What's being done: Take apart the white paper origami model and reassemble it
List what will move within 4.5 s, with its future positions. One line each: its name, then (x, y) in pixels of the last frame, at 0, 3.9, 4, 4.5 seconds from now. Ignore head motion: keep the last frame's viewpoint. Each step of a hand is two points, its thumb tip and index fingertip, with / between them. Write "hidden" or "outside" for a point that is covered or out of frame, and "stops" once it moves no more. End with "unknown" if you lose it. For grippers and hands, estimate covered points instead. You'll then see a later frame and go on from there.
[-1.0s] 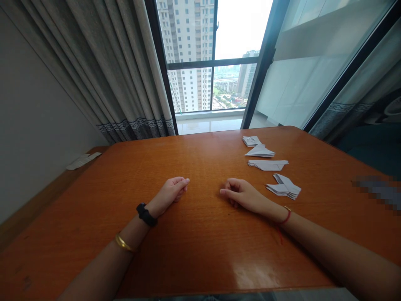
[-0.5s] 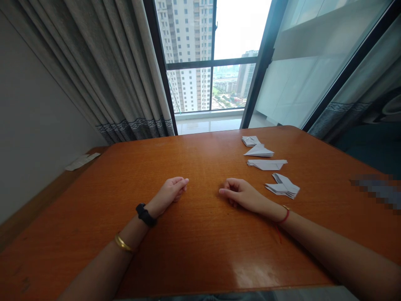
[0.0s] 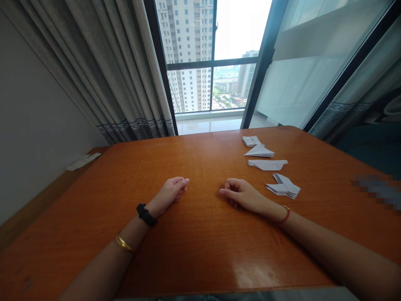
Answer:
bunch of white origami pieces: (259, 151) (237, 143) (232, 144) (185, 184)
left hand: (189, 179)/(184, 189) (191, 180)/(186, 190) (191, 180)/(186, 189) (188, 177)/(192, 171)
right hand: (219, 192)/(229, 196) (234, 144)/(237, 140) (230, 146)/(232, 141) (187, 191)/(186, 163)

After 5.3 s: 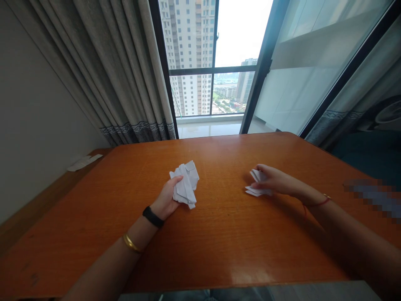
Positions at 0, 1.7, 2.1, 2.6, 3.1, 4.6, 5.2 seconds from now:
bunch of white origami pieces: (185, 184) (162, 158) (156, 159) (161, 160) (159, 163) (165, 159) (157, 159)
left hand: (184, 177)/(188, 172) (163, 164)/(155, 154) (149, 159)/(148, 155) (148, 157)/(148, 154) (157, 164)/(147, 147) (167, 164)/(160, 156) (154, 148)/(151, 152)
right hand: (251, 185)/(254, 177) (232, 188)/(228, 174) (232, 190)/(227, 175) (234, 186)/(230, 176) (232, 187)/(227, 178) (231, 187)/(228, 175) (231, 188)/(228, 174)

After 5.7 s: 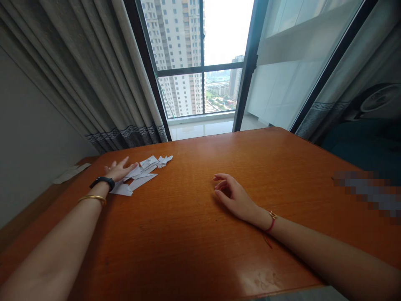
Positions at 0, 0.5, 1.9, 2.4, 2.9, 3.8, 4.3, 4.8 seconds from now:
bunch of white origami pieces: (143, 171) hidden (136, 172) (134, 175) stops
right hand: (219, 191)/(215, 177) (218, 192)/(214, 179) (217, 193)/(213, 186) (221, 186)/(218, 183) (222, 183)/(221, 180) stops

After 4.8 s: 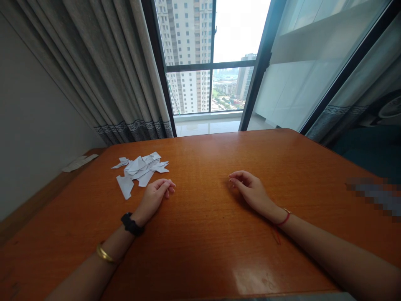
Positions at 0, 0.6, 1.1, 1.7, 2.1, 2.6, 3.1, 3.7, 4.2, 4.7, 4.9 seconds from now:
bunch of white origami pieces: (143, 167) (143, 167) (143, 167) (143, 167) (143, 167) (143, 167) (143, 167) (143, 167) (146, 167) (152, 166) (155, 168)
left hand: (171, 181)/(174, 186) (172, 181)/(174, 187) (172, 181)/(175, 187) (171, 180)/(174, 186) (172, 181)/(174, 186) (172, 181)/(175, 186) (173, 181)/(175, 187) (174, 182)/(176, 187) (152, 164)/(142, 153) (157, 166)/(152, 155) (162, 169)/(158, 157)

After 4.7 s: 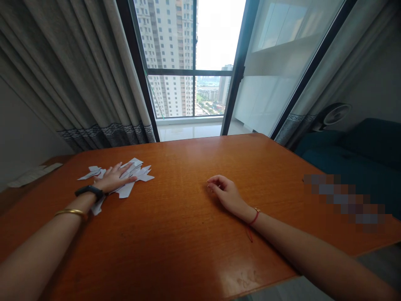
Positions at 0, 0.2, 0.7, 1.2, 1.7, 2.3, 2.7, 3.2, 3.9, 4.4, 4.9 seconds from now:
bunch of white origami pieces: (130, 176) (133, 177) (181, 180) (182, 183) (182, 183) (179, 183) (179, 183) (177, 181) (176, 181) (175, 180) (168, 180)
long white origami piece: (97, 207) (97, 207) (97, 207) (97, 207) (124, 180) (132, 190) (133, 189) (133, 188) (144, 210) (130, 197) (130, 197)
left hand: (135, 175)/(130, 163) (141, 178)/(137, 165) (190, 189)/(190, 171) (106, 178)/(99, 166) (119, 171)/(118, 167) (167, 196)/(161, 175) (170, 196)/(163, 175) (158, 192)/(160, 184) (151, 206)/(148, 195) (157, 194)/(159, 179) (170, 208)/(165, 181)
right hand: (210, 185)/(208, 184) (210, 185)/(207, 184) (210, 185)/(207, 185) (208, 190)/(203, 186) (207, 191)/(202, 189) (205, 195)/(201, 191) (206, 190)/(199, 188) (210, 184)/(204, 182) (188, 209)/(184, 197) (191, 187)/(182, 184) (185, 191)/(174, 192)

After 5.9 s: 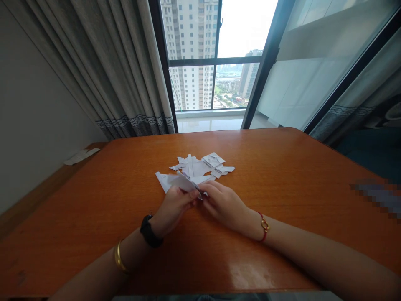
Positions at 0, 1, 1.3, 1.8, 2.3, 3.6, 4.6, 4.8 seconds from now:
triangular white origami stack: (183, 182) (167, 178) (169, 178) (190, 186) (191, 189) (195, 180) (233, 145) (237, 141)
left hand: (200, 190)/(196, 187) (179, 178)/(181, 175) (182, 175)/(186, 179) (196, 186)/(203, 183) (206, 200)/(203, 201) (203, 192)/(199, 187) (207, 200)/(206, 198) (207, 199)/(206, 199)
right hand: (204, 197)/(195, 194) (202, 195)/(202, 179) (205, 198)/(201, 177) (206, 186)/(198, 188) (200, 185)/(201, 173) (203, 187)/(206, 192) unknown

